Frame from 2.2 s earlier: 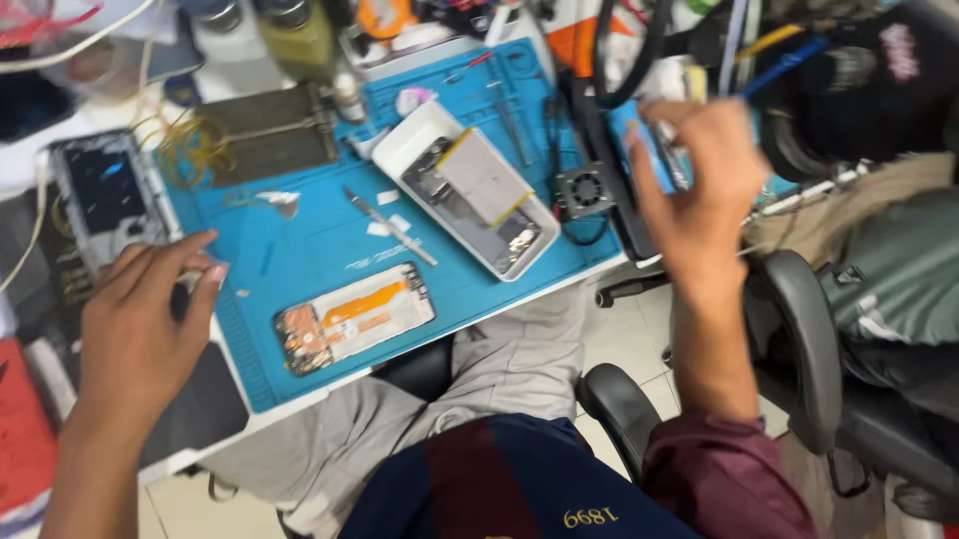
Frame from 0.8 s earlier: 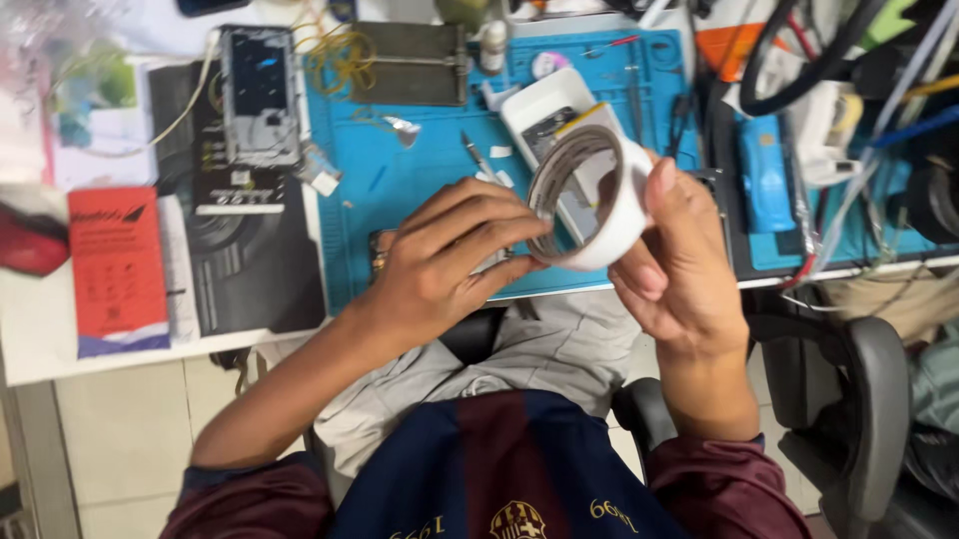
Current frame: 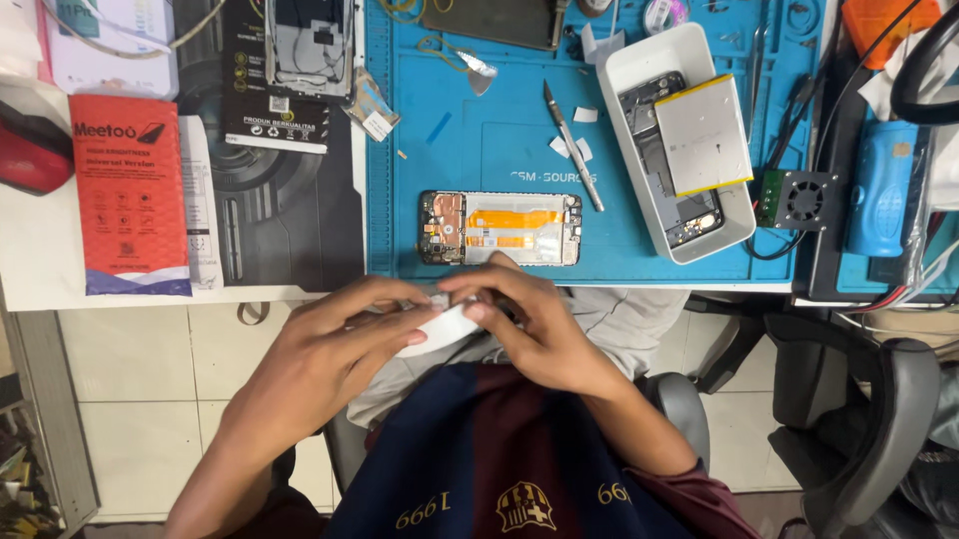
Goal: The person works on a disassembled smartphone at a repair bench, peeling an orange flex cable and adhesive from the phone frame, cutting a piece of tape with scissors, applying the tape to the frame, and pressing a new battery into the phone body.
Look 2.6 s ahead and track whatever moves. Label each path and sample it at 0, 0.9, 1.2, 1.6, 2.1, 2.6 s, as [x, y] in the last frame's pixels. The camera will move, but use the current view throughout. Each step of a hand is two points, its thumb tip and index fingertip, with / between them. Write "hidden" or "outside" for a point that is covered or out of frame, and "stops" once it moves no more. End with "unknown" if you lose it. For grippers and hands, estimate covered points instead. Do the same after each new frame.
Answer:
white tape roll: [437, 328] [305, 228] [303, 224] [305, 224] [330, 201] [331, 208]
left hand: [409, 344]/[431, 315] [291, 246]/[279, 217] [290, 244]/[278, 221] [289, 239]/[278, 229] [325, 202]/[310, 207] [332, 208]/[309, 181]
right hand: [469, 311]/[445, 284] [337, 205]/[314, 177] [330, 275]/[320, 210] [416, 213]/[413, 171] [578, 149]/[587, 133] [574, 158]/[579, 141]

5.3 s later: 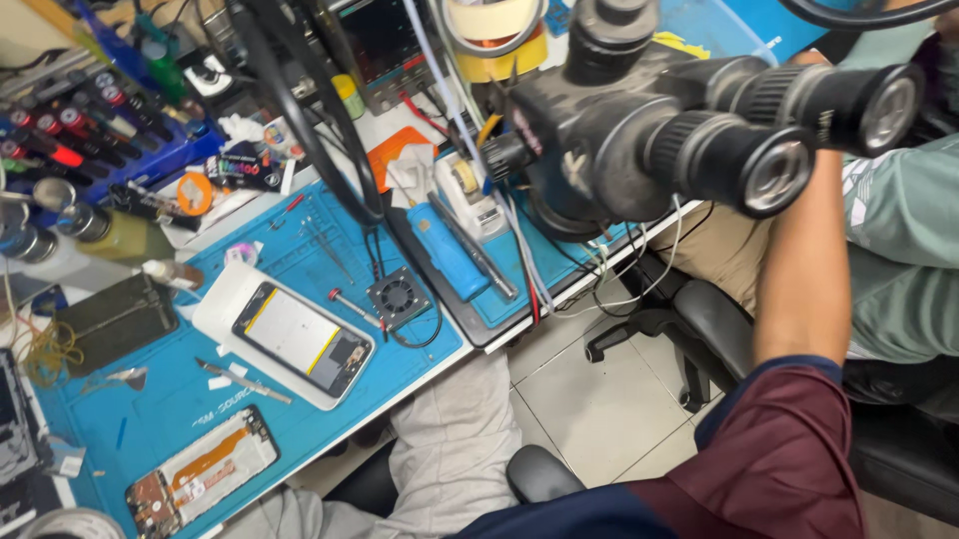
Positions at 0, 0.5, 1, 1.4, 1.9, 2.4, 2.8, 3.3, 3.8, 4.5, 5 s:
white tape roll: [72, 527] outside outside outside outside outside outside outside outside outside outside
black-handled scissors: hidden hidden [606, 405] [157, 530] [119, 505] [137, 491] [139, 487] [147, 483] [136, 462] [96, 499] [101, 509]
left hand: [87, 506]/[63, 490] outside outside outside outside outside outside outside outside outside outside
right hand: [780, 66]/[772, 61] [770, 187]/[768, 182] [586, 442]/[590, 413] outside/[155, 517] [152, 528]/[107, 502] [169, 497]/[127, 482] [171, 494]/[130, 478] [183, 484]/[134, 474] [166, 473]/[123, 452] [133, 519]/[86, 487] [136, 518]/[95, 496]

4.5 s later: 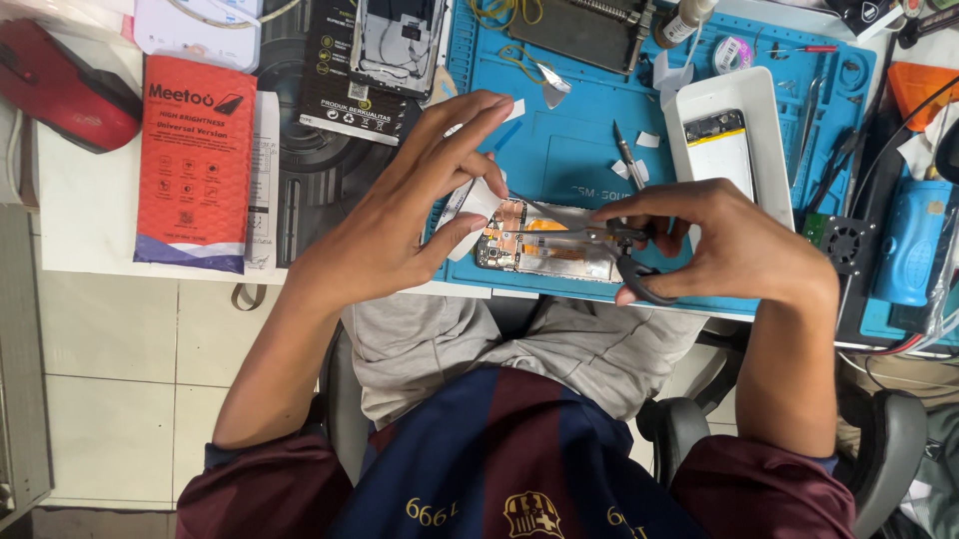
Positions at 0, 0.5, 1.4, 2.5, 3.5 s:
black-handled scissors: [596, 240] [562, 239] [564, 243] [572, 248] [561, 253]
small white tape piece: [514, 109] [512, 92] [505, 64] [513, 63] [498, 48]
left hand: [486, 226]/[497, 119] [480, 224]/[504, 115] [494, 230]/[508, 117] [495, 233]/[517, 122] [487, 237]/[514, 130]
right hand: [633, 291]/[598, 221] [600, 278]/[568, 225] [596, 281]/[572, 228] [602, 284]/[577, 232] [576, 309]/[572, 229]

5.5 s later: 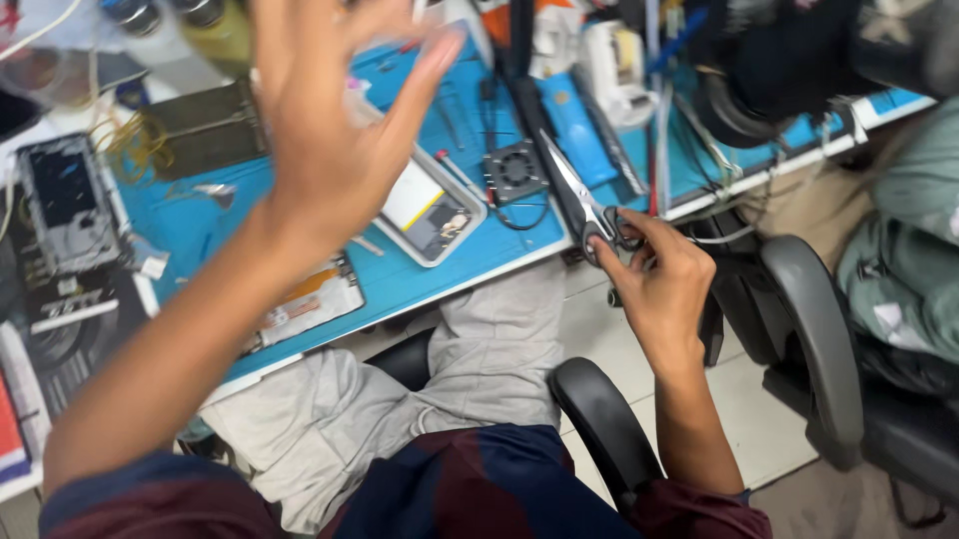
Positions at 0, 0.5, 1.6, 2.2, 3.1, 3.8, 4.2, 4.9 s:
black-handled scissors: [589, 210] [531, 153] [502, 157] stops
small white tape piece: hidden [95, 255] outside [139, 222] [145, 225] [146, 227] [152, 217] [275, 260]
left hand: [457, 26]/outside [211, 297]/[108, 264] [130, 280]/[14, 270] [214, 278]/[124, 234] [240, 283]/[138, 224] [244, 282]/[146, 222] [261, 278]/[163, 215] [263, 267]/[218, 225]
right hand: [596, 241]/[625, 208] [532, 182]/[547, 156] [259, 263]/[256, 261] [255, 283]/[258, 283] [263, 281]/[264, 281] [271, 269]/[272, 249] [313, 251]/[308, 244] [292, 252]/[297, 250]

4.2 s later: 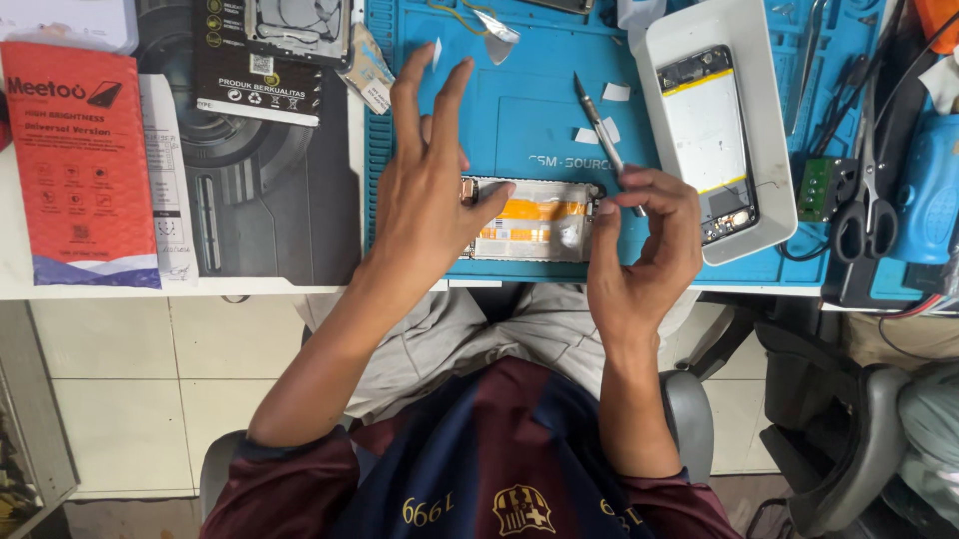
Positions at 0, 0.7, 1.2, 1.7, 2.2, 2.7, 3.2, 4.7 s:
small white tape piece: [436, 52] [586, 201] [595, 185] [619, 189] [613, 200] [561, 205] stops
left hand: [505, 187]/[465, 63] [569, 203]/[559, 131] [573, 363]/[556, 367] [583, 314]/[590, 372] [584, 371]/[587, 401] [498, 242]/[502, 203] [511, 234]/[538, 199] [518, 234]/[540, 197]
right hand: [608, 201]/[621, 196] [599, 197]/[603, 197] [610, 192]/[614, 189] [633, 196]/[633, 196] [630, 209]/[628, 211] [580, 212]/[579, 212] stops

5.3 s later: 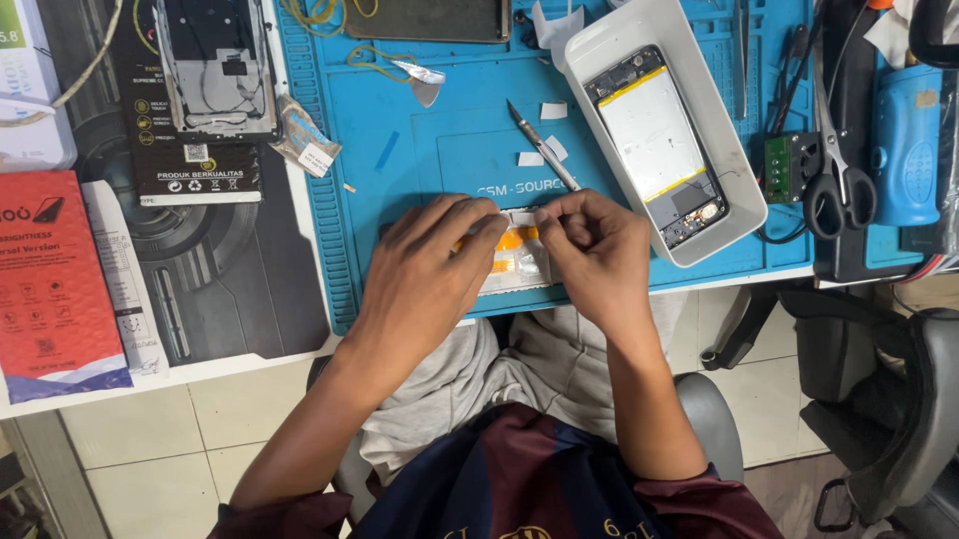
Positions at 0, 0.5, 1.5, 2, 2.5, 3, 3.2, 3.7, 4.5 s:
phone frame with orange flex cable: [487, 255] [487, 255] [487, 255] [487, 255] [487, 255] [475, 265] [480, 273] [512, 284] [547, 246]
silver craft knife: [547, 154] [547, 154] [547, 154] [547, 154] [547, 154] [547, 154] [542, 151] [765, 180] [762, 333]
left hand: [487, 258]/[495, 220] [490, 260]/[499, 222] [491, 257]/[500, 217] [483, 262]/[499, 222] [489, 265]/[496, 228] [427, 334]/[389, 216] [425, 332]/[399, 216] [469, 338]/[383, 211] [402, 312]/[482, 146]
right hand: [540, 216]/[542, 220] [539, 217]/[543, 221] [535, 220]/[545, 220] [557, 213]/[573, 206] [555, 239]/[533, 215] [563, 168]/[564, 143] [570, 160]/[559, 135] [765, 190]/[770, 148] [740, 330]/[746, 292]

